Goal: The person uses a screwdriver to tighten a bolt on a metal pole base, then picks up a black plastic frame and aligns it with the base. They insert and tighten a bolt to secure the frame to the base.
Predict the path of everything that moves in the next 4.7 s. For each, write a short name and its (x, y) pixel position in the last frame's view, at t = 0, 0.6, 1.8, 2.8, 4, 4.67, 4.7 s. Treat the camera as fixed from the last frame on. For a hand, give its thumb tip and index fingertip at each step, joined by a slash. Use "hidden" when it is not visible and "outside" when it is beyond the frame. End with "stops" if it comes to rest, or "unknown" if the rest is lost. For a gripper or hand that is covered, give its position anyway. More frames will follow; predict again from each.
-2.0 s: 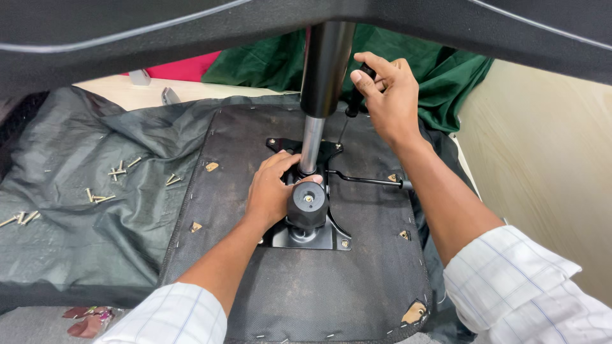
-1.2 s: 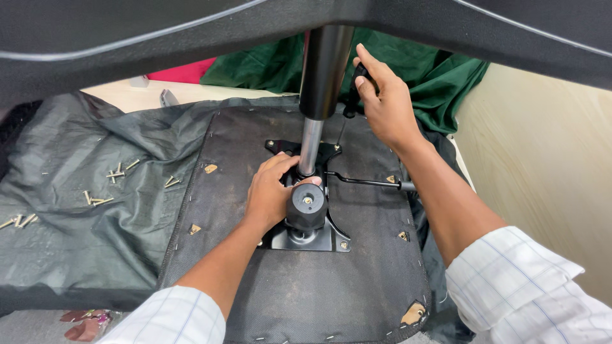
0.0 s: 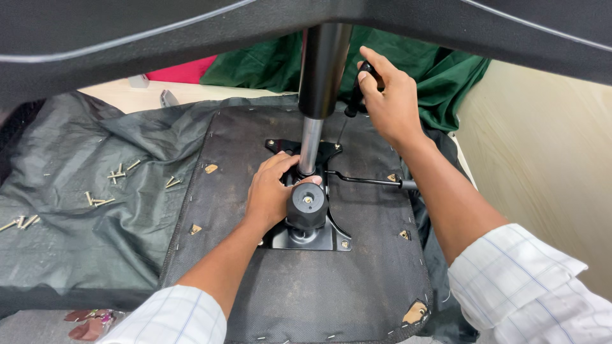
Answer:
right hand: (362, 75)/(365, 49) (362, 75)/(363, 46) (345, 78)/(357, 58) (346, 73)/(345, 51) (350, 74)/(351, 55) (342, 78)/(346, 55) (341, 78)/(347, 57)

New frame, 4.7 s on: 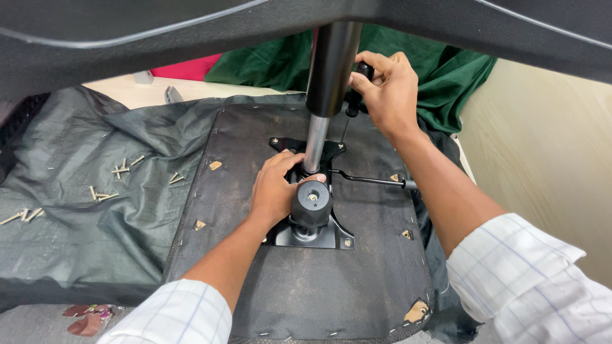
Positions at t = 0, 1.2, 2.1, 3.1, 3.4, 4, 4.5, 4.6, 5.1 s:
right hand: (349, 79)/(356, 58) (363, 68)/(365, 56) (362, 79)/(365, 51) (363, 69)/(363, 49) (357, 83)/(358, 56) (367, 77)/(363, 55) (370, 81)/(371, 49) (366, 80)/(366, 47) (372, 72)/(371, 44)

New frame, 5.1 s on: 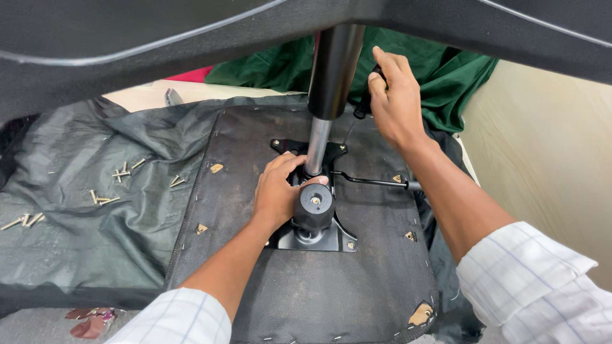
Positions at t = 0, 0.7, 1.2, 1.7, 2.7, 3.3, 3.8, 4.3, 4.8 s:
right hand: (374, 72)/(373, 44) (364, 82)/(363, 55) (369, 77)/(366, 48) (363, 77)/(375, 60) (368, 79)/(374, 52) (360, 84)/(360, 53) (361, 78)/(354, 47) (370, 74)/(367, 55) (367, 75)/(375, 50)

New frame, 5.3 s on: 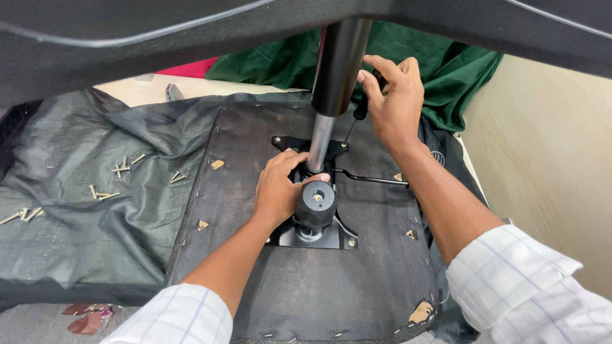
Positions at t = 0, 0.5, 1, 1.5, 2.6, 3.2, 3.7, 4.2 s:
right hand: (361, 75)/(368, 55) (357, 76)/(360, 55) (363, 74)/(361, 56) (367, 58)/(366, 42) (368, 81)/(375, 59) (362, 77)/(375, 54) (351, 84)/(365, 66) (356, 82)/(362, 63)

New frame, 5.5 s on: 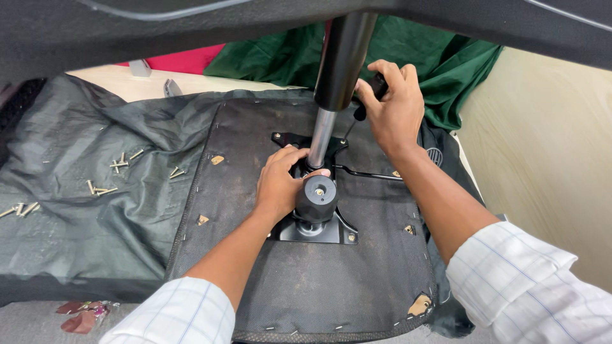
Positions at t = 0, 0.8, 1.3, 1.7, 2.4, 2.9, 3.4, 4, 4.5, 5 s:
black-handled screwdriver: (365, 105) (370, 97) (364, 93) (366, 94) (376, 98) (369, 99) (369, 95) (362, 94) (362, 93) (367, 95)
right hand: (358, 84)/(374, 65) (379, 77)/(379, 45) (370, 63)/(364, 36) (365, 64)/(369, 43) (377, 73)/(385, 52) (366, 79)/(376, 55) (374, 75)/(378, 47) (368, 75)/(366, 41) (369, 65)/(362, 39) (369, 65)/(371, 46)

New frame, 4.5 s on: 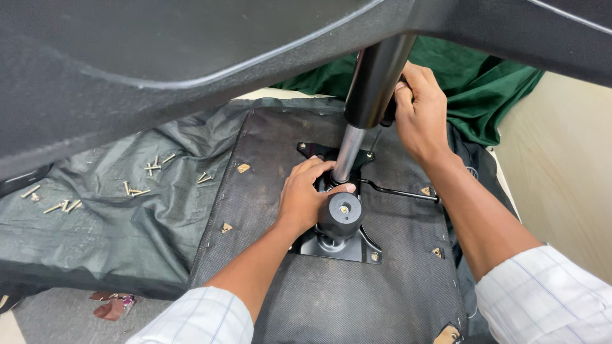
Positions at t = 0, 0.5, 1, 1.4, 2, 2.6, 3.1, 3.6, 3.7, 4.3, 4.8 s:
black-handled screwdriver: (391, 110) (396, 111) (392, 110) (391, 108) (403, 110) (401, 110) (397, 109) (402, 109) (401, 108) (404, 110) (399, 114)
right hand: (399, 81)/(394, 56) (399, 81)/(402, 62) (388, 86)/(397, 66) (398, 86)/(395, 52) (416, 89)/(422, 59) (413, 85)/(420, 54) (406, 85)/(406, 58) (402, 84)/(416, 63) (411, 78)/(416, 56) (414, 80)/(418, 66) (396, 92)/(411, 73)

